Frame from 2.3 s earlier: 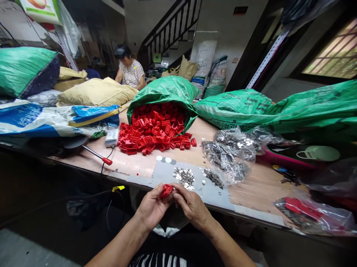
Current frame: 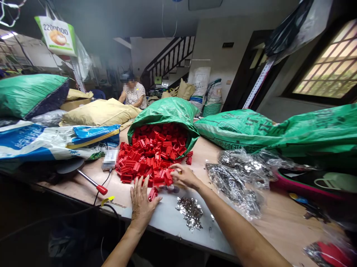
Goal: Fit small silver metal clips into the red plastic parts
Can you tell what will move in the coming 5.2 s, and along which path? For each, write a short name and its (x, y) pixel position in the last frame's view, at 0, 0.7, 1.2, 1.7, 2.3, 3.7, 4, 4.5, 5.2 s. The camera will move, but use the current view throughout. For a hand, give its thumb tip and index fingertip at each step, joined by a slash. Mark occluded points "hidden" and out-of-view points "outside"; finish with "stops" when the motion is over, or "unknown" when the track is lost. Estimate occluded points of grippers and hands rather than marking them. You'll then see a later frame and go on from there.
pile of red plastic parts: (152, 159) (152, 156) (150, 159) (143, 159) (144, 158) (144, 164) (142, 165) (149, 166) (149, 166)
left hand: (159, 194)/(148, 177) (159, 194)/(148, 176) (160, 194)/(147, 176) (161, 192)/(144, 175) (160, 191)/(142, 176) (160, 193)/(147, 177) (159, 193)/(147, 177) (160, 197)/(157, 191) (160, 197)/(159, 200)
right hand: (175, 173)/(173, 167) (181, 162)/(181, 158) (174, 172)/(169, 165) (133, 152)/(134, 143) (135, 170)/(137, 162) (151, 168)/(148, 156) (159, 171)/(155, 159) (208, 205)/(204, 200) (213, 218)/(213, 220)

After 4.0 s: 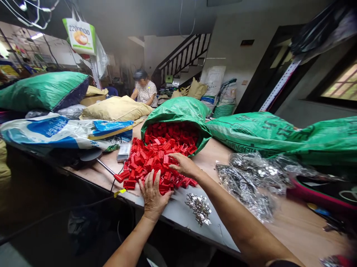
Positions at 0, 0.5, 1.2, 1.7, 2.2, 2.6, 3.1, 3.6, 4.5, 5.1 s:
red plastic part: hidden hidden (169, 193) (177, 217) (178, 229) (179, 235) (185, 235) (187, 244) (187, 244) (190, 249)
small yellow-handled screwdriver: hidden hidden hidden hidden hidden hidden hidden hidden (202, 243) (213, 247)
small silver metal clip: hidden hidden hidden (225, 219) (207, 232) (197, 237) (197, 240) hidden hidden hidden
left hand: (170, 188)/(160, 172) (170, 191)/(168, 186) (171, 191)/(170, 194) (172, 201)/(177, 203) (176, 214)/(187, 217) (176, 217)/(186, 222) (189, 241)/(181, 221) (189, 253)/(190, 233) (189, 253)/(189, 233) (193, 259)/(193, 239)
right hand: (171, 167)/(168, 156) (219, 203)/(215, 199) (223, 218)/(223, 220) (228, 219)/(227, 220) (212, 236)/(211, 235) (204, 240)/(202, 241) (205, 245)/(201, 247) (201, 248)/(195, 249) (197, 244)/(198, 249) (201, 248)/(204, 249)

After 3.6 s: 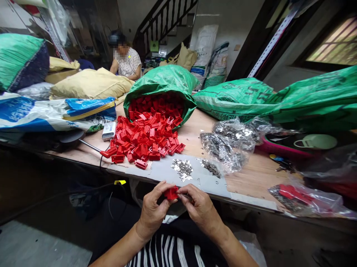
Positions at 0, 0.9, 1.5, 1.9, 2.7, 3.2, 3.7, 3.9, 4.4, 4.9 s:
red plastic part: (171, 194) (171, 193) (173, 196) (173, 196) (174, 198) (168, 190) (173, 201) (173, 207) (175, 208) (176, 209)
small yellow-handled screwdriver: hidden (184, 191) (191, 192) (192, 191) (192, 191) (190, 192) (189, 193) (187, 200) (190, 199) (190, 203)
left hand: (173, 199)/(173, 186) (172, 199)/(172, 186) (176, 202)/(175, 189) (175, 202)/(175, 189) (176, 204)/(176, 192) (170, 193)/(167, 183) (173, 205)/(178, 195) (174, 209)/(179, 199) (178, 213)/(181, 201) (179, 216)/(180, 203)
right hand: (182, 195)/(177, 196) (179, 192)/(180, 196) (181, 193)/(184, 195) (181, 193)/(184, 195) (184, 192)/(185, 195) (190, 182)/(191, 185) (177, 198)/(180, 196) (177, 203)/(181, 200) (181, 205)/(182, 200) (183, 211)/(183, 202)

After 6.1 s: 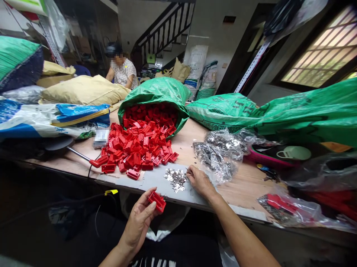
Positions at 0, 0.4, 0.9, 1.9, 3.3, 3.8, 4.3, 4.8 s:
red plastic part: (157, 202) (157, 201) (158, 199) (162, 203) (156, 186) (154, 190) (158, 198) (161, 201)
small yellow-handled screwdriver: hidden hidden (179, 194) (177, 198) (162, 192) (169, 190) hidden hidden
left hand: (155, 202)/(155, 189) (157, 202)/(155, 188) (163, 206)/(161, 192) (168, 210)/(165, 195) (158, 191)/(161, 183) (159, 194)/(159, 186) (155, 192)/(157, 193) (157, 194)/(158, 196)
right hand: (189, 175)/(188, 175) (191, 172)/(188, 171) (167, 196)/(170, 197) (167, 201)/(171, 201) (166, 192)/(162, 194) (172, 194)/(168, 191) (167, 204)/(159, 193) (169, 199)/(160, 196)

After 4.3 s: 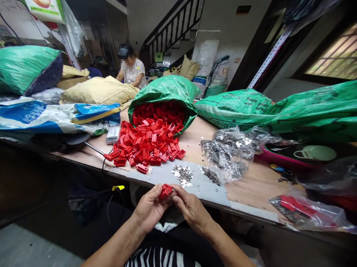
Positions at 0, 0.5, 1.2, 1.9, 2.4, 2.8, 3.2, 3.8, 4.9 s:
red plastic part: (142, 168) (142, 168) (142, 168) (153, 189) (164, 205) (167, 200) (166, 194) (169, 200) (170, 203)
small yellow-handled screwdriver: hidden hidden hidden (162, 183) (180, 181) (194, 179) (205, 178) (182, 192) (179, 198)
left hand: (163, 186)/(165, 187) (165, 187)/(166, 190) (160, 200)/(157, 191) (153, 191)/(151, 181) (166, 197)/(165, 193) (168, 201)/(166, 190) (173, 199)/(163, 189) (167, 191)/(173, 192) (170, 195)/(174, 199)
right hand: (174, 197)/(167, 187) (176, 192)/(167, 189) (151, 177)/(150, 169) (157, 186)/(159, 193) (203, 176)/(202, 177) (206, 173)/(205, 173) (200, 177)/(199, 177) (181, 193)/(179, 193) (180, 199)/(175, 201)

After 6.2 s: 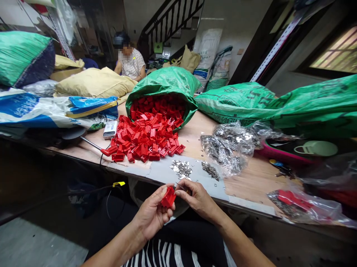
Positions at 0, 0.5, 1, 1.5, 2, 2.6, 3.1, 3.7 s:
red plastic part: (168, 197) (170, 201) (171, 195) (170, 198) (172, 207) (164, 193) (163, 186) (165, 182)
small yellow-handled screwdriver: (181, 188) (183, 189) (185, 191) (182, 192) (184, 201) hidden hidden (177, 186)
left hand: (167, 190)/(172, 185) (170, 190)/(176, 188) (176, 199)/(176, 186) (175, 204)/(176, 192) (176, 214)/(176, 201) (166, 196)/(163, 186) (164, 188)/(162, 176) (167, 182)/(165, 169)
right hand: (176, 191)/(178, 193) (175, 196)/(180, 193) (178, 191)/(181, 193) (175, 195)/(178, 193) (180, 208)/(179, 201) (184, 175)/(182, 175) (185, 174)/(184, 174) (176, 187)/(171, 188)

